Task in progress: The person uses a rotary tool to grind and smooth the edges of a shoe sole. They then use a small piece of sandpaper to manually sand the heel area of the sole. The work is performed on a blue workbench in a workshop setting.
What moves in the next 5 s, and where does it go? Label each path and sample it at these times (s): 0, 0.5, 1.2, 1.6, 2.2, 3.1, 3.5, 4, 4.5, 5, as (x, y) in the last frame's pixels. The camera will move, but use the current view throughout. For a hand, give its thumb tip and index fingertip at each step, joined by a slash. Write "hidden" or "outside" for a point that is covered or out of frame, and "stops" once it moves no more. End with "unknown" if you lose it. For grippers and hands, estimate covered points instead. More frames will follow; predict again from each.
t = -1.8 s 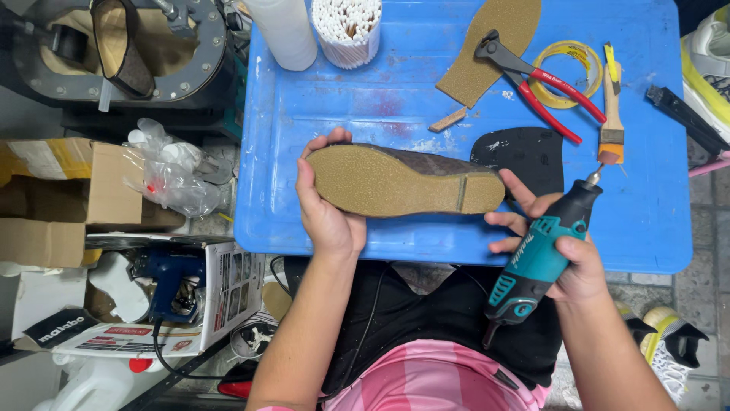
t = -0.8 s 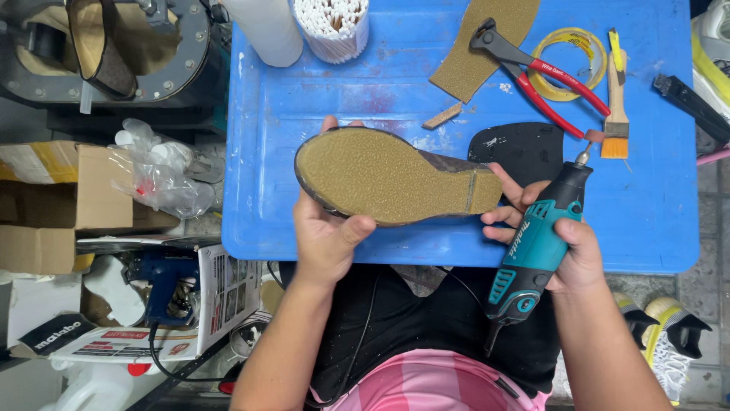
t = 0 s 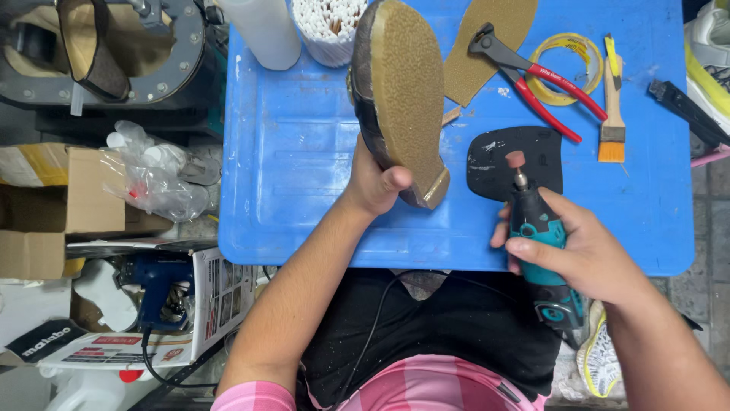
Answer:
brown flat shoe with tan rubber sole: (397, 105) (384, 122) (387, 133) stops
teal rotary tool: (543, 257) (526, 225) (518, 230) (517, 230) (507, 243) (509, 245) (504, 255) (517, 233) (513, 238) (507, 243)
left hand: (403, 182)/(420, 117) (405, 184)/(408, 129) (414, 201)/(421, 143) (414, 200)/(419, 141) (414, 201)/(426, 153) (415, 201)/(424, 151) (413, 200)/(419, 148) (405, 203)/(407, 138) (410, 203)/(422, 145) (409, 201)/(423, 148)
right hand: (511, 244)/(502, 217) (494, 246)/(505, 191) (487, 251)/(495, 193) (489, 251)/(495, 192) (479, 266)/(478, 206) (482, 268)/(479, 210) (476, 278)/(476, 218) (486, 254)/(494, 196) (485, 258)/(488, 197) (481, 263)/(483, 211)

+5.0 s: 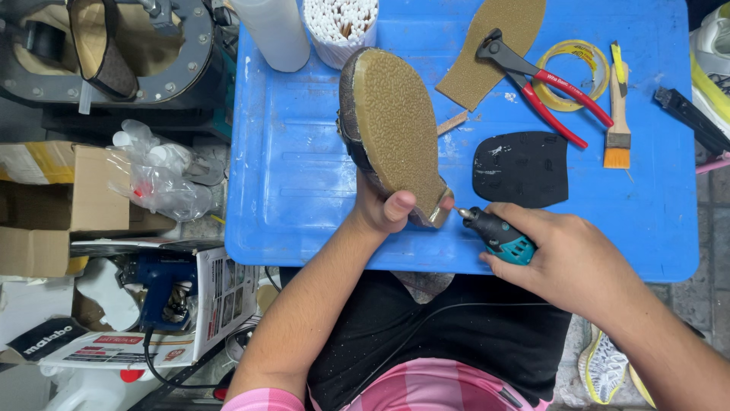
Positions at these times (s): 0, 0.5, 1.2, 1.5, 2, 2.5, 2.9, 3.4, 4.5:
brown flat shoe with tan rubber sole: (392, 135) (368, 130) (374, 154) (373, 186) (374, 188) (374, 188) (374, 188) (374, 188) (367, 170)
teal rotary tool: (509, 242) (557, 241) (549, 244) (542, 246) (539, 237) (541, 223) (547, 237) (633, 174) (653, 83)
left hand: (412, 200)/(425, 148) (312, 146)/(398, 79) (359, 185)/(358, 133) (354, 211)/(366, 198) (348, 202)/(405, 214) (524, 298)/(517, 259) (533, 323)/(511, 242) (508, 257)/(505, 198) (447, 148)/(438, 147)
right hand: (483, 262)/(484, 210) (554, 231)/(522, 203) (566, 229)/(525, 198) (553, 228)/(516, 200) (568, 202)/(533, 190) (615, 191)/(542, 168) (614, 200)/(545, 180) (599, 190)/(661, 111) (606, 83)/(615, 62)

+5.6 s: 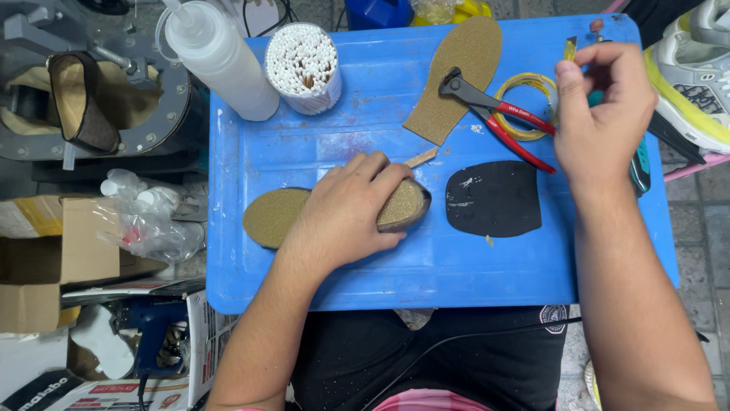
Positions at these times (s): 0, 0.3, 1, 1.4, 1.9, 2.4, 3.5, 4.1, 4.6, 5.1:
brown flat shoe with tan rubber sole: (336, 212) (348, 203) stops
small yellow-wrapped blade: (569, 53) (471, 111) (438, 155) (424, 179) (422, 182) (421, 181) (422, 185) (423, 189) (437, 186) (420, 187)
left hand: (400, 237)/(406, 173) (415, 234)/(415, 165) (411, 233)/(413, 171) (416, 233)/(416, 168) (418, 237)/(413, 171) (420, 237)/(414, 172) (421, 236)/(422, 171) (420, 238)/(424, 171) (419, 237)/(425, 166) (420, 235)/(427, 163)
right hand: (562, 70)/(577, 73) (466, 114)/(482, 97) (450, 169)/(446, 155) (441, 198)/(432, 183) (445, 202)/(434, 189) (442, 204)/(432, 189) (447, 205)/(429, 193) (451, 208)/(430, 197) (444, 212)/(437, 201) (443, 209)/(434, 196)

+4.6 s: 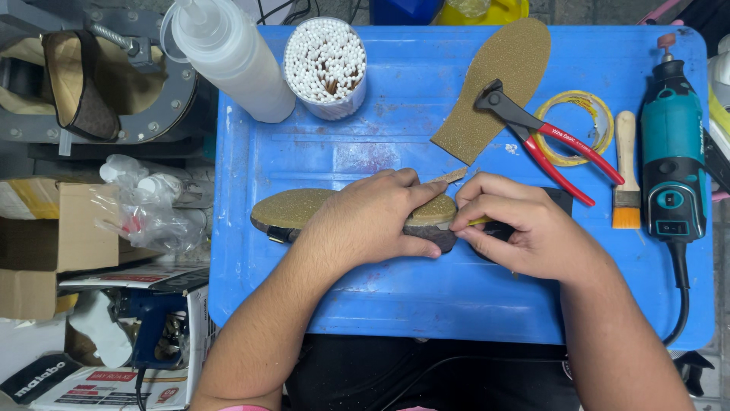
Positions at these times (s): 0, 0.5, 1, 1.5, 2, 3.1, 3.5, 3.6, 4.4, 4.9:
small yellow-wrapped blade: (468, 223) (448, 222) (441, 225) (443, 223) (441, 223) (438, 220) (437, 220) (438, 221) (441, 221) (446, 223)
right hand: (465, 239)/(459, 227) (464, 235)/(456, 221) (458, 237)/(449, 222) (463, 236)/(454, 224) (462, 235)/(452, 223) (466, 229)/(443, 218) stops

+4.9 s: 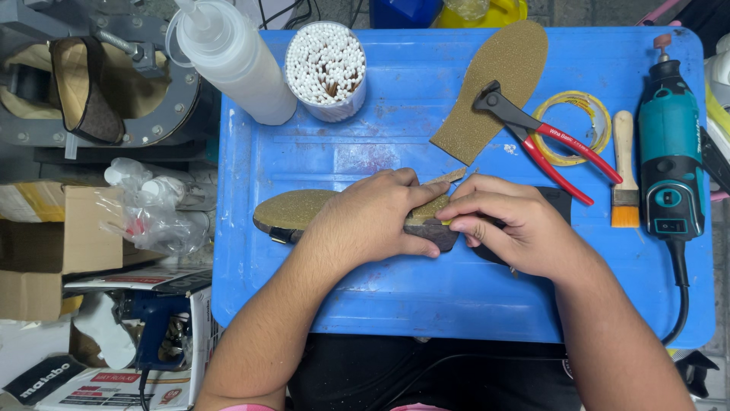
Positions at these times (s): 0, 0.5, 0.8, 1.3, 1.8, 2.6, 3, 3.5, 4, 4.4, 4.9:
small yellow-wrapped blade: (445, 223) (439, 223) (438, 222) (438, 226) (431, 226) (457, 189) (474, 197) (436, 232) (431, 232) stops
left hand: (433, 261)/(445, 186) (433, 261)/(445, 184) (432, 261)/(445, 184) (432, 263)/(444, 186) (431, 262)/(446, 183) (433, 255)/(447, 183) (403, 238)/(438, 203) (401, 254)/(439, 192) (405, 261)/(440, 198) stops
right hand: (456, 228)/(442, 218) (456, 236)/(441, 218) (455, 237)/(442, 221) (455, 236)/(442, 222) (452, 241)/(431, 223) (467, 199)/(456, 179) (466, 203)/(463, 189) (451, 244)/(440, 227) (446, 251)/(438, 231) (450, 248)/(443, 234) (443, 249)/(438, 233)

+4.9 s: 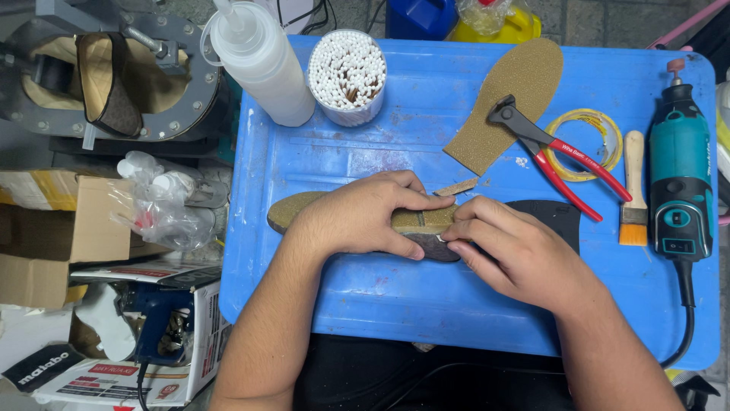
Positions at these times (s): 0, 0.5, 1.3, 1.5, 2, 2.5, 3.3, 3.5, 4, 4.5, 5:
right hand: (455, 253)/(451, 237) (454, 251)/(441, 235) (453, 252)/(444, 233) (457, 253)/(442, 236) (473, 254)/(439, 231) (459, 244)/(448, 225) (466, 249)/(440, 231) (470, 249)/(441, 230) (459, 241)/(451, 222) (456, 251)/(456, 237) (457, 249)/(456, 235)

